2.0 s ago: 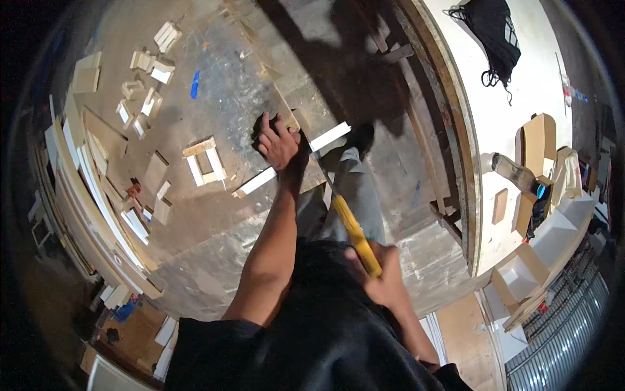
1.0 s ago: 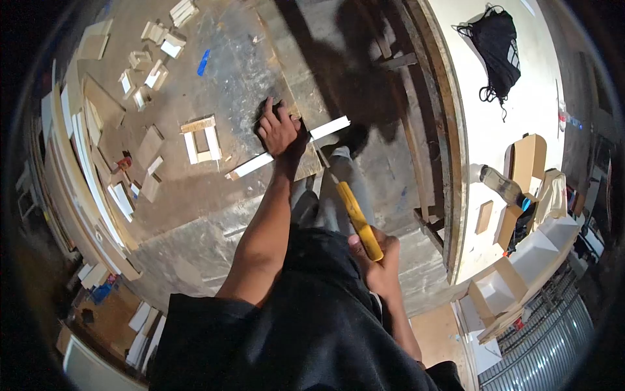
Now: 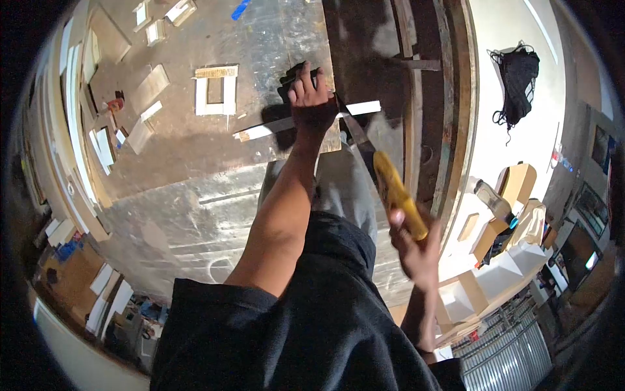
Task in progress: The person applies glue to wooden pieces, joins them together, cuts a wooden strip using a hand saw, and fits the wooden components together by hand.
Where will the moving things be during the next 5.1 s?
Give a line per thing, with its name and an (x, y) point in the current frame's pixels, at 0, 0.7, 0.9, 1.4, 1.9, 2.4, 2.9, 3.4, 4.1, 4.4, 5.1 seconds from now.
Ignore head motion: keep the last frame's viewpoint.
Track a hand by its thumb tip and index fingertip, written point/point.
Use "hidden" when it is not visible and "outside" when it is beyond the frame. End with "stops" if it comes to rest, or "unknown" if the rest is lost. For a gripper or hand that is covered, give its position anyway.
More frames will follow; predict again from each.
hand saw with yellow handle: (381, 168) (382, 183) (371, 164) (374, 159) (376, 151) (361, 124) (410, 163) (375, 119) (352, 116) (369, 91) (391, 143)
long white wooden strip: (283, 124) (287, 124) (287, 124) (287, 124) (287, 124) (286, 124) (284, 124) (284, 124) (286, 124) (285, 125) (260, 139)
short white wooden piece: hidden hidden hidden hidden hidden hidden hidden hidden hidden (357, 110) (375, 156)
left hand: (327, 91)/(318, 70) (327, 91)/(319, 70) (327, 93)/(318, 70) (326, 88)/(319, 71) (325, 88)/(318, 70) (328, 89)/(320, 72) (329, 89)/(319, 69) (328, 88)/(319, 70) (329, 86)/(321, 68) (331, 87)/(323, 67) (307, 138)/(303, 125)
right hand: (398, 214)/(399, 214) (392, 232)/(387, 231) (377, 207)/(376, 210) (383, 197)/(380, 200) (384, 189)/(382, 201) (369, 152)/(375, 162) (401, 210)/(400, 204) (374, 100)/(377, 110) (352, 101)/(352, 103) (374, 105)/(377, 103) (383, 168)/(397, 172)

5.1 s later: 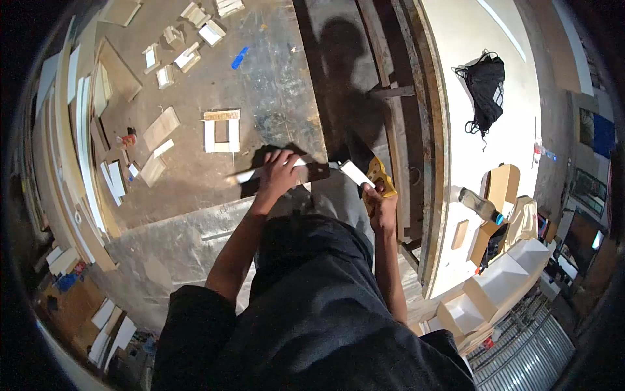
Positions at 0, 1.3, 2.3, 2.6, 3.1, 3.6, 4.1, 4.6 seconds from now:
hand saw with yellow handle: (369, 164) (368, 180) (353, 158) (342, 157) (353, 151) (347, 151) (379, 169) (367, 156)
long white wooden strip: (262, 172) (210, 183) stops
short white wooden piece: (357, 176) (321, 158) hidden hidden hidden hidden (320, 161) (330, 185)
left hand: (301, 168)/(297, 157) (319, 163)/(326, 153) (317, 131)/(310, 118) (317, 134)/(312, 117) (317, 132)/(310, 118) (321, 130)/(314, 118) (324, 170)/(319, 153) (331, 178)/(333, 183)
right hand: (365, 185)/(377, 188) (358, 192)/(361, 203) (359, 187)/(361, 201) (341, 172)/(345, 186) (366, 169)/(362, 183) (344, 161)/(343, 174) (376, 173)/(374, 188) (349, 174)/(353, 166)

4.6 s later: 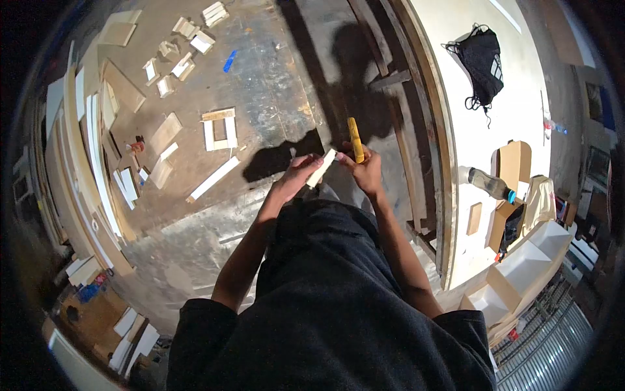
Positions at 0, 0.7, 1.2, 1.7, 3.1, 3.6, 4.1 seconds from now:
hand saw with yellow handle: (353, 135) (332, 140) (333, 109) (276, 83) (262, 75) stops
short white wooden piece: (321, 168) (307, 181) (287, 171) (223, 171) (214, 147) stops
left hand: (320, 161)/(324, 166) (306, 178)/(312, 181) (293, 178)/(287, 168) (226, 177)/(218, 165) (201, 151)/(199, 148) stops
right hand: (339, 155)/(344, 148) (325, 162)/(326, 163) (326, 148)/(333, 154) (279, 131)/(287, 126) (226, 149)/(229, 143) (225, 145)/(231, 140) (224, 143)/(235, 136)

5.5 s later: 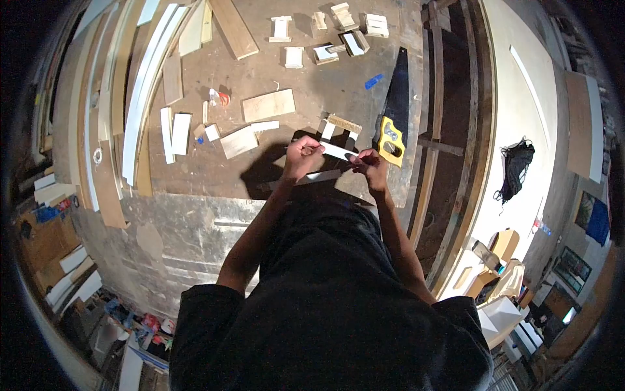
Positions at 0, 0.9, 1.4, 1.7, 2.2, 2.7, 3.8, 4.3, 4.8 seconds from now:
short white wooden piece: (338, 152) (332, 165) (296, 174) (270, 170) (308, 177) (300, 184) (232, 159) (233, 158) (239, 159)
left hand: (323, 149)/(319, 148) (318, 157)/(321, 152) (284, 162)/(287, 159) (266, 159)/(266, 157) (307, 171)/(305, 168) (295, 176)/(297, 169) (219, 148)/(225, 143) (224, 149)/(225, 147) (230, 150)/(234, 147)
right hand: (352, 159)/(358, 159) (349, 173)/(347, 171) (341, 203)/(340, 200) (367, 191)/(372, 191) (319, 193)/(325, 184) (314, 197)/(312, 197) (269, 176)/(269, 178) (281, 115)/(272, 86) (283, 105)/(279, 84)

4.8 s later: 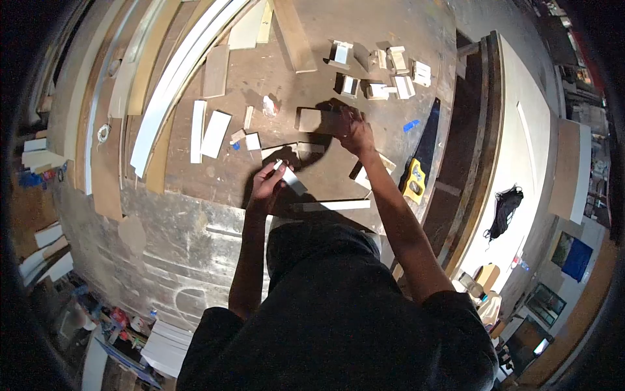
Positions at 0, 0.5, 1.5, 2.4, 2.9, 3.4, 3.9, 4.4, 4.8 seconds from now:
short white wooden piece: (290, 178) (336, 182) (250, 142) (237, 178) (228, 221) (236, 208) (314, 242) (339, 283) (291, 269)
flat rectangular wooden sanding block: (322, 121) (326, 123) (326, 123) (326, 123) (319, 125) (341, 146) (380, 267) (411, 303) (334, 329)
left hand: (282, 167)/(286, 164) (323, 176)/(325, 171) (256, 146)/(255, 135) (232, 176)/(239, 163) (222, 219)/(227, 204) (231, 207)/(237, 193) (311, 240)/(324, 241) (340, 284)/(349, 273) (288, 270)/(295, 269)
right hand: (336, 132)/(338, 111) (344, 189)/(345, 181) (275, 105)/(284, 106) (329, 194)/(333, 179) (320, 136)/(314, 109) (365, 125)/(327, 128) (352, 255)/(372, 231) (389, 286)/(407, 282) (335, 323)/(316, 323)

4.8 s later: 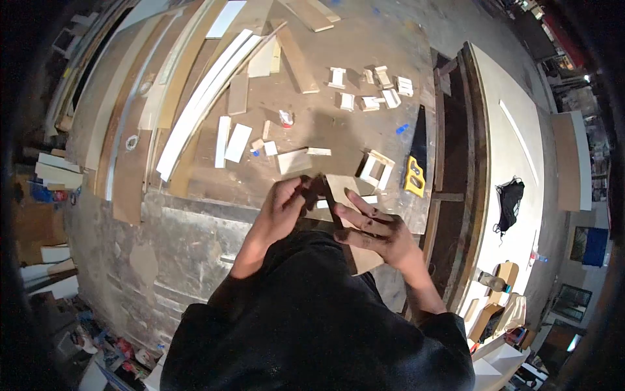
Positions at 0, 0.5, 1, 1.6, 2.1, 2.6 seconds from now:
short white wooden piece: (311, 191) hidden hidden (257, 101) hidden hidden
flat rectangular wooden sanding block: (353, 223) (253, 177) (229, 173) (296, 137) (330, 123) (366, 128)
left hand: (309, 187)/(314, 194) (262, 175)/(269, 164) (251, 145)/(266, 146) (250, 113)/(261, 105) (300, 135)/(301, 148) (335, 153)/(332, 165)
right hand: (354, 243)/(336, 235) (275, 209)/(267, 191) (257, 196)/(230, 184) (283, 187)/(316, 138) (325, 180)/(339, 131) (343, 186)/(374, 138)

